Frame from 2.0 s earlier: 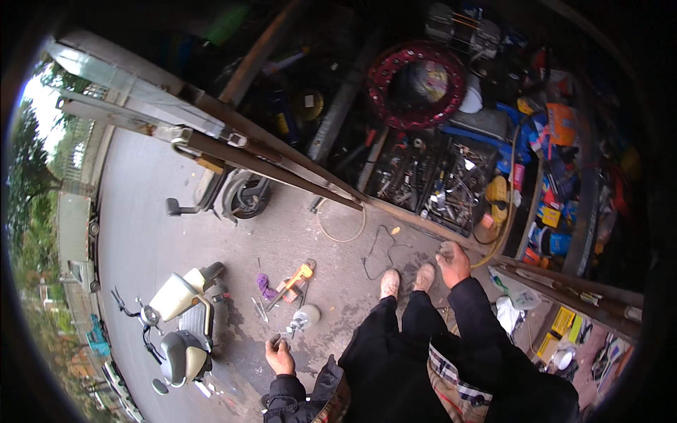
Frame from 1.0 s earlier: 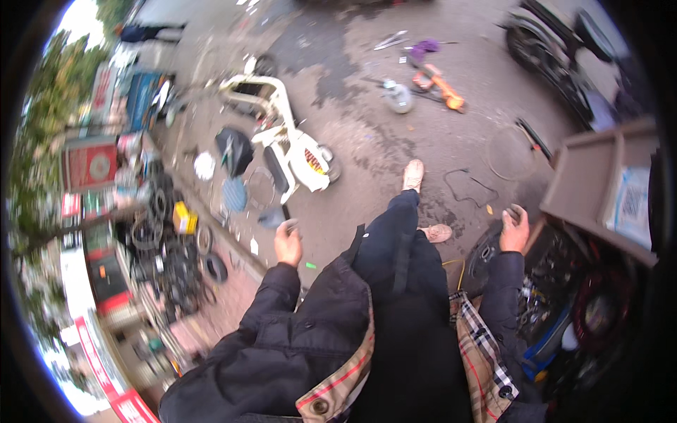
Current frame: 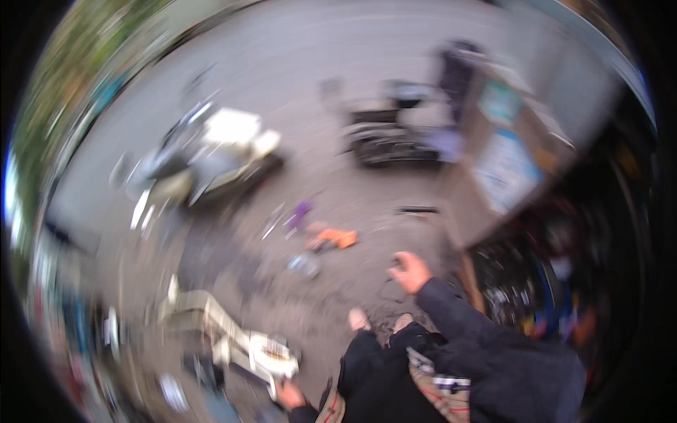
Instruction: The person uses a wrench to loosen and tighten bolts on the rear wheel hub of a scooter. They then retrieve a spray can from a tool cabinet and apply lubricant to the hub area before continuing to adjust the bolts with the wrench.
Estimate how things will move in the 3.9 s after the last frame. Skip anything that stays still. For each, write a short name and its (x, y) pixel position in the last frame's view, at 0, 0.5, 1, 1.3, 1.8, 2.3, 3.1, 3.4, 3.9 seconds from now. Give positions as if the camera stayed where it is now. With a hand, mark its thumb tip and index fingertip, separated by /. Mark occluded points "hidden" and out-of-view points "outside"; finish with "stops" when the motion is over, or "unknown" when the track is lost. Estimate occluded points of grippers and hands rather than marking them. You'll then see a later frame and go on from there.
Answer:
left hand: (289, 376)/(284, 371) (316, 255)/(316, 245) (526, 141)/(519, 104) (555, 144)/(540, 89) (537, 138)/(527, 99) (530, 131)/(527, 103) (541, 144)/(532, 105) (544, 140)/(541, 105) (554, 142)/(551, 117)
right hand: (392, 270)/(396, 257) (515, 283)/(522, 278) (484, 311)/(490, 307) (476, 322)/(483, 319) (472, 315)/(478, 312) (480, 325)/(483, 325) (482, 359)/(489, 361) (484, 362)/(491, 366) (395, 401)/(394, 405)

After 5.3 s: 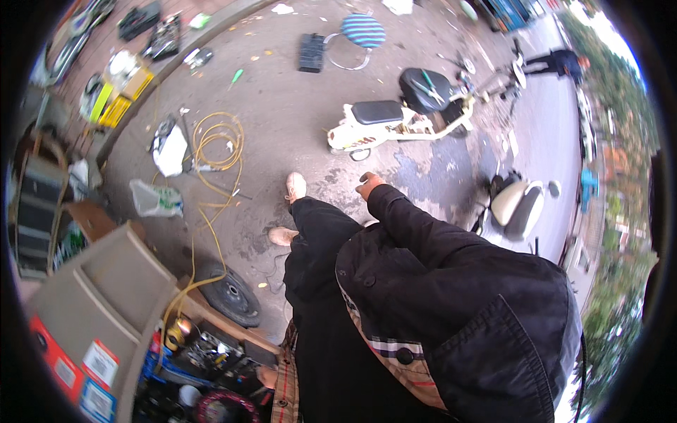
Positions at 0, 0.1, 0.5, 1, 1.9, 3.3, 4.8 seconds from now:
left hand: (242, 358)/(234, 358) (232, 350)/(226, 349) (182, 259)/(179, 255) (196, 122)/(190, 112) (385, 80)/(386, 82) (350, 60)/(352, 62) (439, 175)/(441, 181)
right hand: (357, 188)/(361, 182) (364, 190)/(370, 184) (384, 197)/(389, 195) (353, 268)/(356, 273) (269, 257)/(265, 263) (558, 248)/(559, 241) (272, 269)/(271, 274)

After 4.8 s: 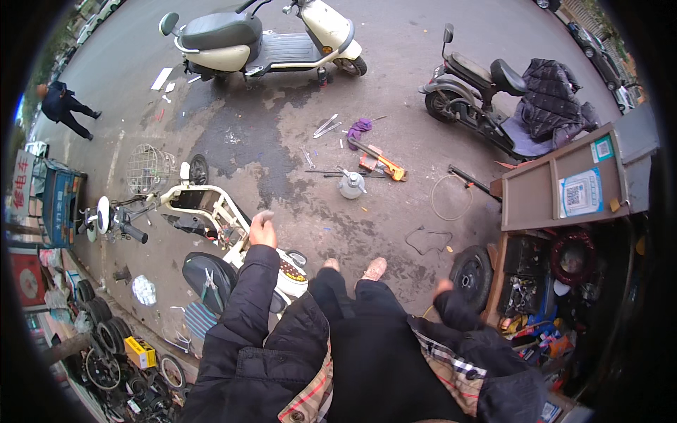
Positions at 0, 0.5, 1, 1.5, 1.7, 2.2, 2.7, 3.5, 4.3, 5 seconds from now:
blue spray can with red straw: (323, 75) (323, 75) (323, 75) (322, 92) (289, 103) (188, 97) (140, 60) (144, 36) (190, 8) (174, 23)
left hand: (268, 223)/(271, 214) (310, 167)/(312, 160) (274, 115)/(276, 114) (289, 125)/(290, 125) (286, 136)/(288, 137) (201, 105)/(188, 108) (142, 101)/(134, 108) (107, 101)/(108, 103) (161, 7)/(163, 7) outside
right hand: (434, 280)/(438, 277) (368, 115)/(381, 104) (326, 76)/(342, 69) (326, 93)/(337, 90) (296, 104)/(303, 96) (181, 96)/(186, 83) (141, 71)/(143, 61) (143, 42)/(149, 33) (188, 8)/(196, 6) (178, 17)/(172, 24)

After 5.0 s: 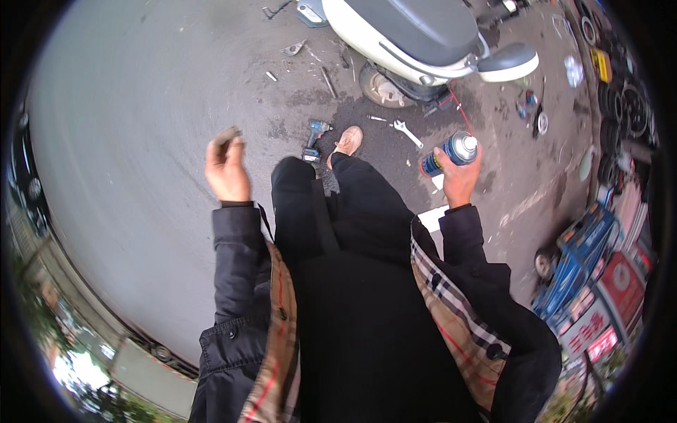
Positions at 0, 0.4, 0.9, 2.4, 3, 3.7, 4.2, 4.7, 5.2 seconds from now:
blue spray can with red straw: (447, 155) (413, 179) (363, 149) (378, 114) stops
left hand: (237, 141)/(234, 133) (323, 125)/(326, 120) (332, 169)/(349, 141) (335, 137)/(346, 132) stops
right hand: (437, 150)/(462, 137) (405, 166)/(434, 166) (358, 138)/(393, 143) (376, 106)/(393, 101) (375, 105)/(393, 100) stops

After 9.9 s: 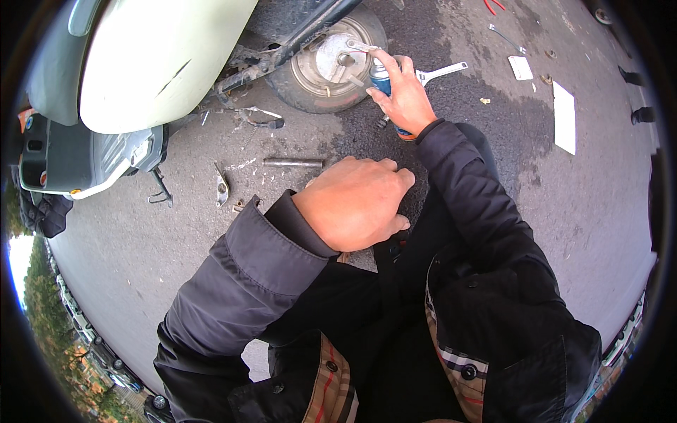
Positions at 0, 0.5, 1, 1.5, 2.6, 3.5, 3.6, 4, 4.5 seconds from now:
blue spray can with red straw: (391, 96) (389, 97) (388, 98) (389, 97) (527, 147) (533, 150) stops
blue cordless impact wrench: hidden hidden hidden hidden (386, 207) (386, 207) (387, 227) (383, 224) (395, 195)
left hand: (396, 221)/(397, 187) (396, 223)/(396, 188) (396, 222)/(396, 186) (396, 221)/(392, 187) (390, 224)/(389, 190) (382, 159)/(382, 128) (392, 160)/(396, 127) (403, 163)/(395, 136) (455, 164)/(446, 137)
right hand: (373, 91)/(373, 51) (371, 93)/(370, 55) (371, 93)/(368, 56) (373, 93)/(372, 52) (532, 137)/(551, 150) (375, 189)/(380, 181) (367, 226)/(373, 214) (364, 226)/(373, 216) (383, 194)/(392, 185)

